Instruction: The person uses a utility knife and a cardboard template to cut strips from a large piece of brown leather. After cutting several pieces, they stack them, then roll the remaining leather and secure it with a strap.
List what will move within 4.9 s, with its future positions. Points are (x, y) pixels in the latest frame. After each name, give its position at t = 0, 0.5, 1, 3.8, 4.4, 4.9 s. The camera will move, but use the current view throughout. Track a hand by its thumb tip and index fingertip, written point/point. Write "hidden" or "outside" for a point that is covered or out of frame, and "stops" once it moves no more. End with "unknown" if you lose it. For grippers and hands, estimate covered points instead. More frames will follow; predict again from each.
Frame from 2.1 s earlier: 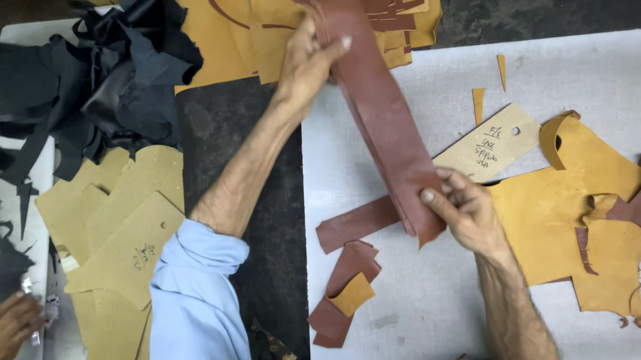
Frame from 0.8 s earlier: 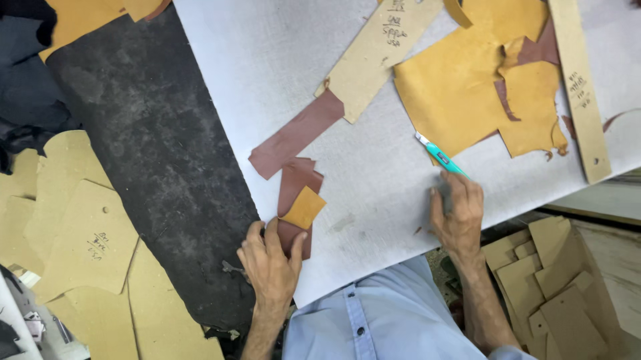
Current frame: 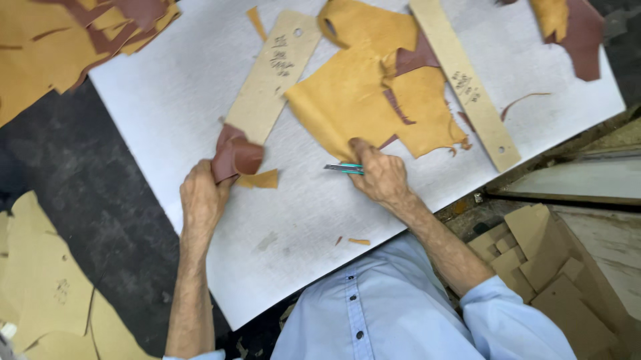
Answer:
bunch of brown leather strips: (140, 10) (140, 10) (140, 10) (140, 10) (194, 10) (350, 97)
bundle of tan leather panels: (55, 45) (55, 45) (55, 45) (135, 57) (188, 54) (268, 101)
teal utility knife: (348, 168) (469, 94) (476, 89) hidden hidden hidden
wide cardboard template: (272, 78) (272, 78) (298, 102) hidden hidden outside
long narrow cardboard template: (464, 85) (478, 117) (492, 148) hidden hidden hidden
large irregular leather remnant: (376, 85) (422, 24) (410, 35) hidden outside outside
curled leather scrap: (245, 162) (341, 140) (351, 141) (435, 32) stops
short brown leather offcut: (226, 145) (418, 44) (464, 34) hidden hidden hidden
left hand: (236, 173)/(216, 168) (329, 87)/(284, 47) (303, 97)/(291, 92) (279, 117)/(261, 110) (270, 109)/(257, 103) (315, 207)/(307, 188)
right hand: (354, 168)/(360, 141) (450, 109)/(495, 68) (450, 109)/(456, 106) outside outside (399, 115)/(390, 108)

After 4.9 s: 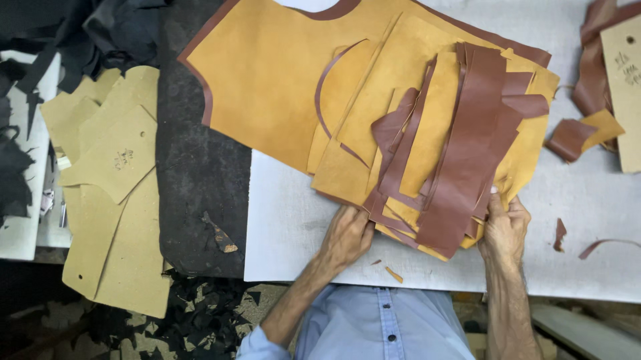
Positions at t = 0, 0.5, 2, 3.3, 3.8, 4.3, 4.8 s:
bunch of brown leather strips: (466, 150) (461, 161) (472, 98) (493, 196) (491, 173) (484, 152) hidden
bundle of tan leather panels: (366, 105) (368, 121) (378, 118) (421, 196) (426, 198) (435, 190) (443, 211)
left hand: (370, 223)/(374, 203) (340, 102)/(321, 66) (471, 219)/(441, 154) (435, 288)/(425, 242) (439, 278)/(410, 234) (427, 263)/(392, 221) (399, 246)/(390, 214)
right hand: (495, 190)/(488, 179) (498, 194)/(490, 188) (483, 205)/(468, 178) (463, 267)/(435, 241) (454, 247)/(418, 229) (449, 240)/(411, 208) (448, 234)/(417, 200)

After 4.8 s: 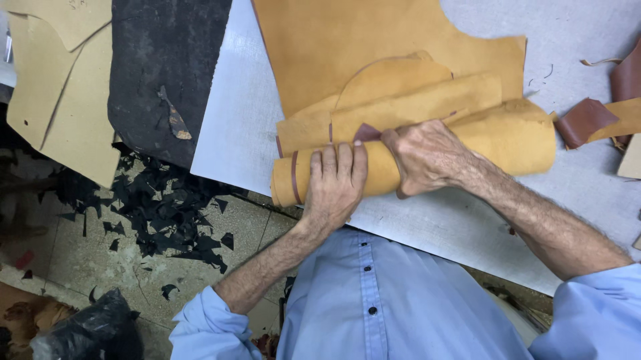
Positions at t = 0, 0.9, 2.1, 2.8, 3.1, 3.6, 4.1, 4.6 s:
bundle of tan leather panels: (413, 150) (413, 161) (418, 167) (423, 165) (423, 138) (425, 101) (399, 123) (346, 154)
left hand: (360, 182)/(359, 143) (355, 193)/(354, 149) (361, 201)/(365, 140) (372, 198)/(366, 131) (366, 158)/(387, 98) (419, 197)/(391, 160) (409, 148)/(402, 118) (343, 166)/(346, 132)
right hand: (412, 181)/(394, 139) (412, 199)/(396, 145) (399, 184)/(387, 140) (406, 187)/(402, 133) (402, 166)/(402, 91) (426, 117)/(426, 63) (411, 177)/(424, 106) (469, 180)/(461, 135)

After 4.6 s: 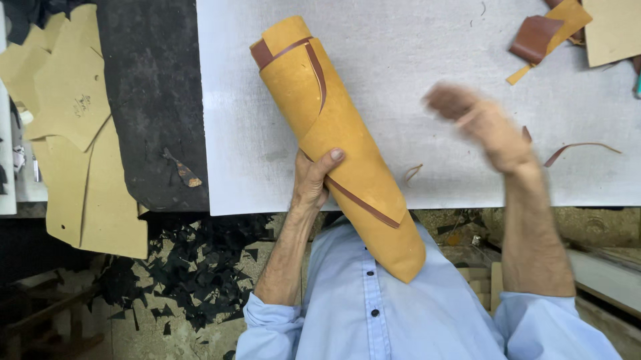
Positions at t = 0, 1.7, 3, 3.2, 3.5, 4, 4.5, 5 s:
bundle of tan leather panels: (339, 145) (321, 98) (338, 91) (333, 94) (256, 129) (406, 101) (399, 122) (402, 129)
black strap: hidden hidden hidden hidden (383, 29) (395, 65) (402, 169) (405, 90)
left hand: (338, 152)/(333, 129) (355, 100)/(320, 63) (366, 96)/(331, 53) (345, 111)/(307, 68) (274, 155)/(243, 117) (405, 147)/(394, 74) (408, 139)/(430, 92) (401, 161)/(425, 96)

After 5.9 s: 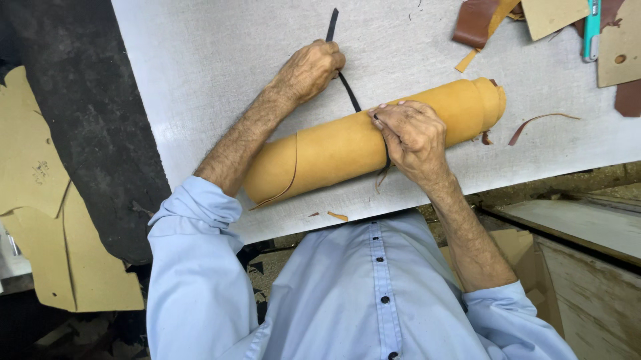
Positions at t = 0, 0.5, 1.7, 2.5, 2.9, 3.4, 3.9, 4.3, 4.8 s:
bundle of tan leather panels: (373, 140) (369, 138) (353, 151) (358, 137) (358, 138) (358, 138) (355, 138) (354, 140) (358, 149)
black strap: (354, 100) (370, 118) (379, 172) (392, 150) (389, 147) (382, 147) (383, 145) (376, 147) (381, 155)
left hand: (338, 65)/(337, 68) (365, 141)/(366, 132) (376, 155)/(371, 153) (380, 147)/(382, 156) (376, 147)/(383, 156) (377, 156)/(369, 147) (376, 166)/(368, 140) (373, 150)/(370, 147) (346, 181)/(352, 174)
right hand: (379, 119)/(377, 114) (384, 114)/(381, 108) (418, 136)/(411, 148) (438, 104)/(432, 120) (395, 148)/(386, 137) (400, 158)/(388, 149) (387, 146)/(390, 142) (391, 146)/(386, 138) (398, 122)/(383, 121)

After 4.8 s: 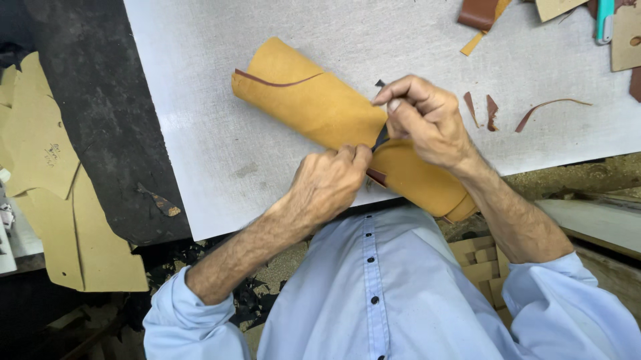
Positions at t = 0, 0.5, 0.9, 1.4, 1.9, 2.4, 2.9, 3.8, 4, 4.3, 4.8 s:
bundle of tan leather panels: (359, 132) (354, 154) (354, 155) (350, 157) (350, 157) (352, 157) (350, 161) (373, 145) (366, 150) (376, 133) (297, 102)
black strap: (382, 138) (376, 160) (378, 157) (373, 159) (362, 163) (365, 166) (367, 166) (395, 143) (385, 157) (395, 150) (354, 110)
left hand: (346, 165)/(353, 157) (333, 178)/(345, 169) (354, 153)/(364, 161) (361, 156)/(362, 170) (353, 158)/(355, 160) (357, 172)/(357, 156) (349, 180)/(346, 180) (388, 175)/(379, 169) (379, 181)/(369, 176) (360, 179)/(349, 164) (313, 132)/(249, 92)
right hand: (400, 102)/(384, 102) (424, 99)/(412, 100) (420, 148)/(409, 143) (389, 150)/(378, 140) (379, 166)/(369, 156) (368, 163)/(372, 157) (389, 163)/(393, 155) (405, 62)/(420, 86) (394, 148)/(392, 93) (384, 167)/(389, 96) (328, 124)/(325, 84)

